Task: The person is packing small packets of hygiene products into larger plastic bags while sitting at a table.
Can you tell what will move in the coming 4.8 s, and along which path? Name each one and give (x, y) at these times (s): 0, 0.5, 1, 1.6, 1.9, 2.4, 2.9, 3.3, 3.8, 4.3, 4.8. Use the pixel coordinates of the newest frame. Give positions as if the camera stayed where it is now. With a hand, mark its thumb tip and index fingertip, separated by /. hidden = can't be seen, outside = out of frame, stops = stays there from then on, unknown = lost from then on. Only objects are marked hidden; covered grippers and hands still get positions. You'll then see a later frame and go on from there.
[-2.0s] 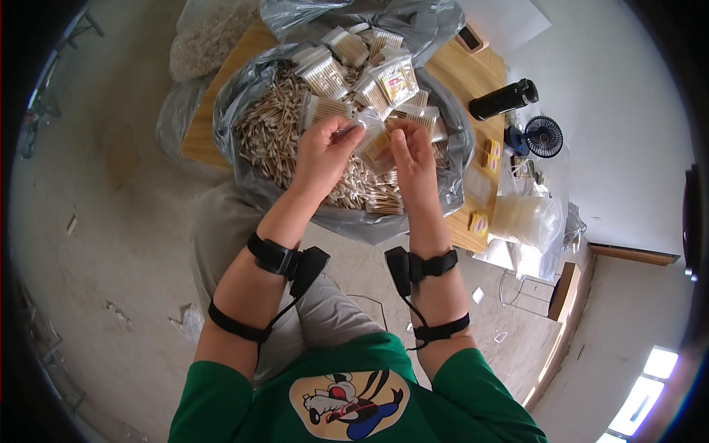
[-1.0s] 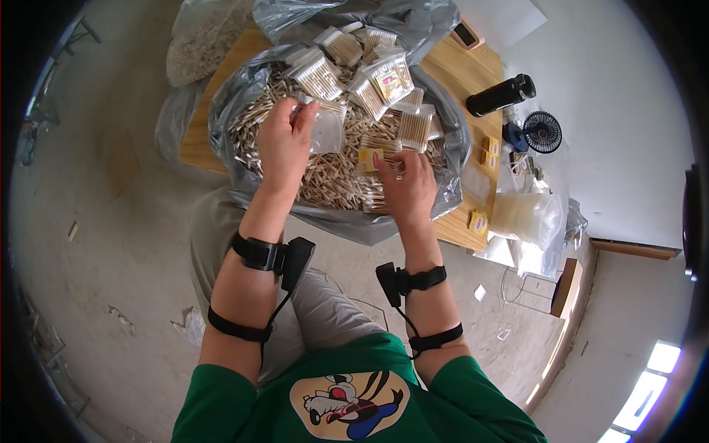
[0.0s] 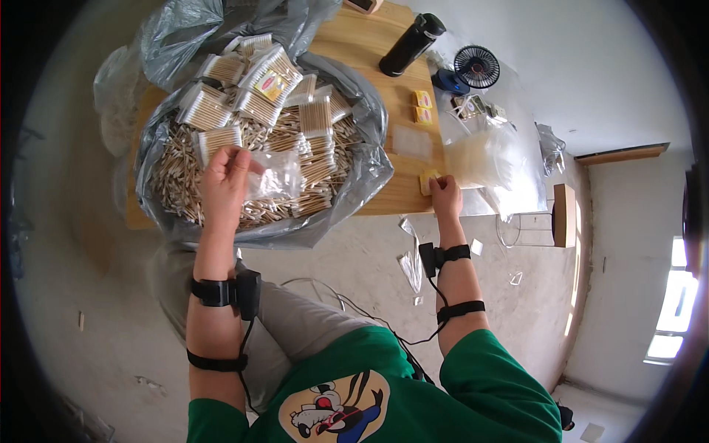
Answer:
small clear cotton swab packet: (275, 175) (317, 193) (416, 141) (414, 136) (416, 146) stops
small clear cotton swab packet: (218, 142) (218, 142) (225, 141) (231, 137) (273, 147) (289, 156) (277, 157) (275, 160) (272, 162) (275, 164) (269, 157)
left hand: (246, 149)/(250, 157) (294, 168)/(292, 175) (222, 151)/(202, 143) (235, 145)/(213, 126) (272, 154)/(254, 150) (272, 171)/(269, 174) (278, 165)/(275, 167) (280, 167)/(275, 168) (281, 170)/(274, 171) (278, 168)/(270, 169) (275, 163)/(270, 167)
right hand: (435, 184)/(440, 183) (329, 196)/(338, 179) (432, 143)/(444, 135) (408, 142)/(417, 123) (317, 162)/(323, 132) (310, 158)/(314, 138) (288, 172)/(282, 154) (286, 169)/(281, 151) (287, 170)/(284, 152) (283, 169)/(285, 147) (282, 164)/(282, 142)

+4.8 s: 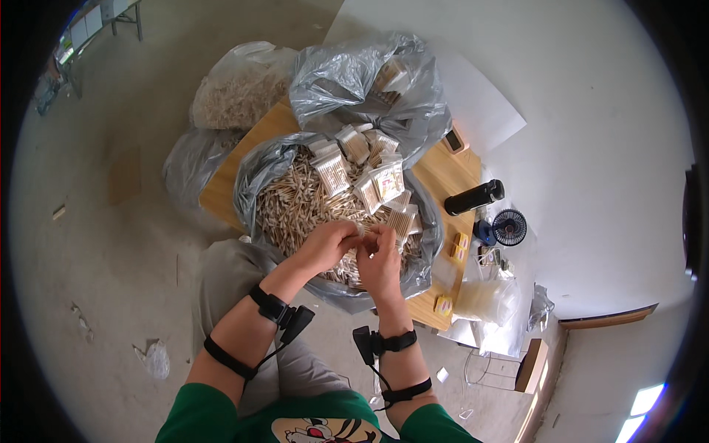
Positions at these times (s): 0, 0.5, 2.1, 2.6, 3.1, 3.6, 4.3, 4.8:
small clear cotton swab packet: (363, 235) (365, 236) (361, 228) (357, 231) (355, 228) (354, 231) (351, 227) (354, 225)
left hand: (358, 240)/(351, 240) (356, 239)/(347, 237) (352, 219)/(346, 219) (355, 221)/(347, 222) (350, 210)/(348, 211) (349, 212)/(347, 218) (343, 208)/(342, 211) (347, 212)/(337, 217)
right hand: (364, 243)/(375, 229) (374, 242)/(386, 227) (383, 217)/(380, 218) (364, 225)/(367, 220) (376, 221)/(376, 219) (372, 218)/(371, 219) (374, 218)/(373, 218) (382, 222)/(376, 217)

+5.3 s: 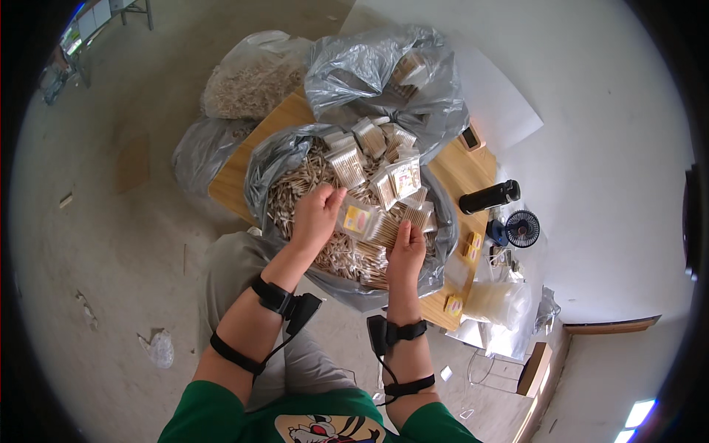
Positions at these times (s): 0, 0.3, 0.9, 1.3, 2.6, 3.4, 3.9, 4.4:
small clear cotton swab packet: (357, 218) (344, 204) (329, 187) (334, 193) (454, 272) (446, 266) (458, 271) (458, 271)
small clear cotton swab packet: (347, 167) (347, 167) (347, 167) (347, 167) (347, 167) (347, 175) (387, 224) (386, 235)
yellow label card: (356, 219) (356, 214) (358, 204) (407, 229) (455, 305) stops
left hand: (346, 190)/(329, 205) (343, 186)/(326, 198) (308, 165)/(311, 179) (313, 170)/(316, 184) (360, 207)/(357, 207) (344, 184)/(338, 158) (375, 230)/(366, 220) (379, 236)/(376, 244)
right hand: (408, 222)/(399, 232) (416, 215)/(421, 214) (369, 214)/(375, 197) (417, 230)/(418, 232) (464, 280)/(469, 278) (443, 261)/(454, 251) (387, 242)/(401, 227) (398, 244)/(411, 229)

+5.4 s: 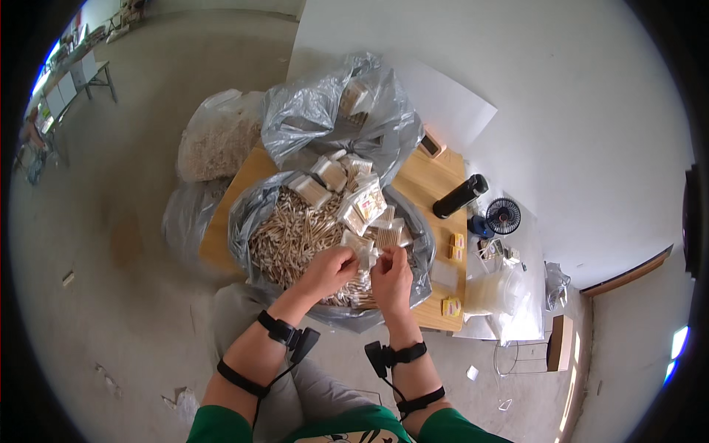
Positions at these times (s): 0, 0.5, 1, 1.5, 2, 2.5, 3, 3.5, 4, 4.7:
small clear cotton swab packet: (360, 248) (370, 245) (355, 244) (345, 249) (342, 250) (340, 250) (333, 243) (340, 248) (332, 240) (293, 218)
yellow label card: hidden (366, 243) (355, 249) (344, 255) (340, 253) (338, 255) (333, 244) (339, 250) (335, 240) (295, 218)
left hand: (358, 264)/(351, 264) (359, 256)/(345, 253) (347, 242)/(343, 235) (342, 235)/(343, 237) (330, 224)/(335, 228) (334, 228)/(333, 234) (308, 215)/(313, 227) (328, 226)/(318, 240) (313, 215)/(305, 230) (276, 195)/(270, 210)
right hand: (376, 263)/(383, 249) (382, 256)/(383, 248) (372, 246)/(374, 234) (361, 237)/(360, 236) (366, 231)/(365, 235) (356, 226)/(354, 229) (345, 243)/(344, 242) (358, 237)/(351, 241) (360, 227)/(350, 235) (352, 222)/(355, 220)

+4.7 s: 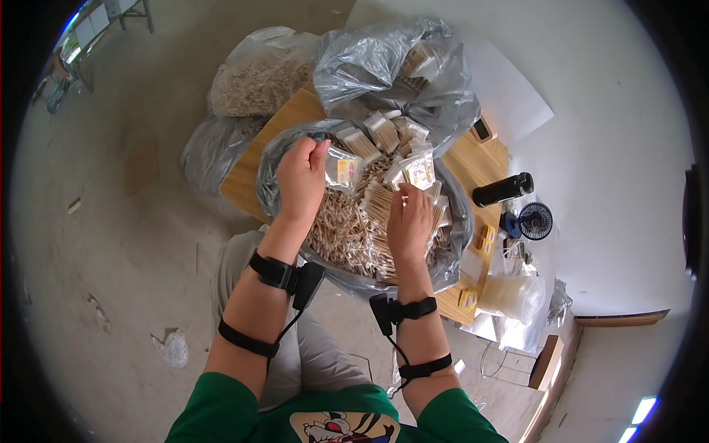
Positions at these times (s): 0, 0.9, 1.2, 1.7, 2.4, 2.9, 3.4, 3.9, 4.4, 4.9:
small clear cotton swab packet: (341, 171) (350, 186) (370, 208) (392, 256) (467, 259) (474, 265) stops
small clear cotton swab packet: (432, 215) (432, 215) (432, 215) (432, 215) (432, 215) (428, 198) (418, 218) (406, 226) (417, 234) (424, 223)
yellow label card: (346, 172) (450, 263) (465, 298) stops
left hand: (328, 141)/(317, 156) (345, 155)/(339, 166) (371, 176)/(365, 188) (404, 223)/(398, 231) (363, 235)/(373, 202) (368, 230)/(367, 196) (394, 209)/(385, 210) (393, 215)/(392, 220) (406, 237)/(398, 234) (414, 219)/(398, 216)
right hand: (402, 190)/(406, 188) (455, 267)/(459, 260) (470, 300)/(475, 295) (419, 274)/(435, 259) (470, 261)/(481, 253) (423, 212)/(450, 204) (428, 231)/(431, 222) (422, 238)/(425, 224) (426, 241)/(434, 228) (430, 235)/(434, 228)

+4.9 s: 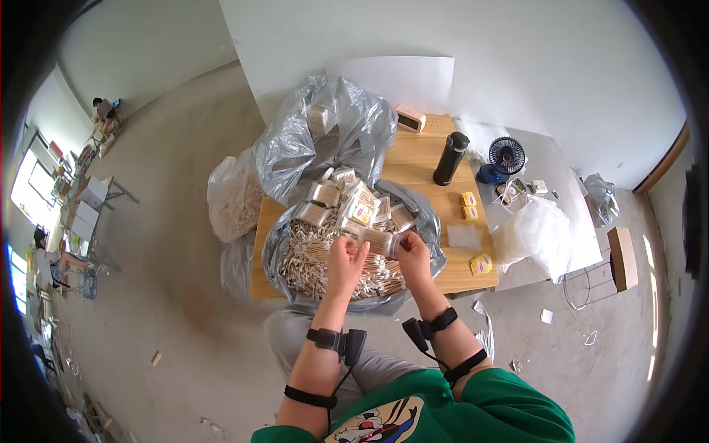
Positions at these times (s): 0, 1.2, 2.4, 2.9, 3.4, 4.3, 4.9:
small clear cotton swab packet: (379, 241) (373, 250) (368, 243) (373, 249) (367, 253) (333, 238) (326, 251)
yellow label card: hidden hidden hidden hidden hidden (364, 247) (426, 249)
left hand: (368, 244)/(359, 248) (366, 238)/(366, 239) (348, 232)/(349, 238) (357, 243)/(356, 248) (350, 243)/(350, 254) (324, 231)/(319, 243) (311, 250)/(314, 257)
right hand: (395, 245)/(394, 237) (382, 233)/(383, 234) (384, 224)/(384, 223) (392, 233)/(382, 241) (393, 236)/(385, 242) (366, 256)/(370, 240) (431, 248)/(429, 256)

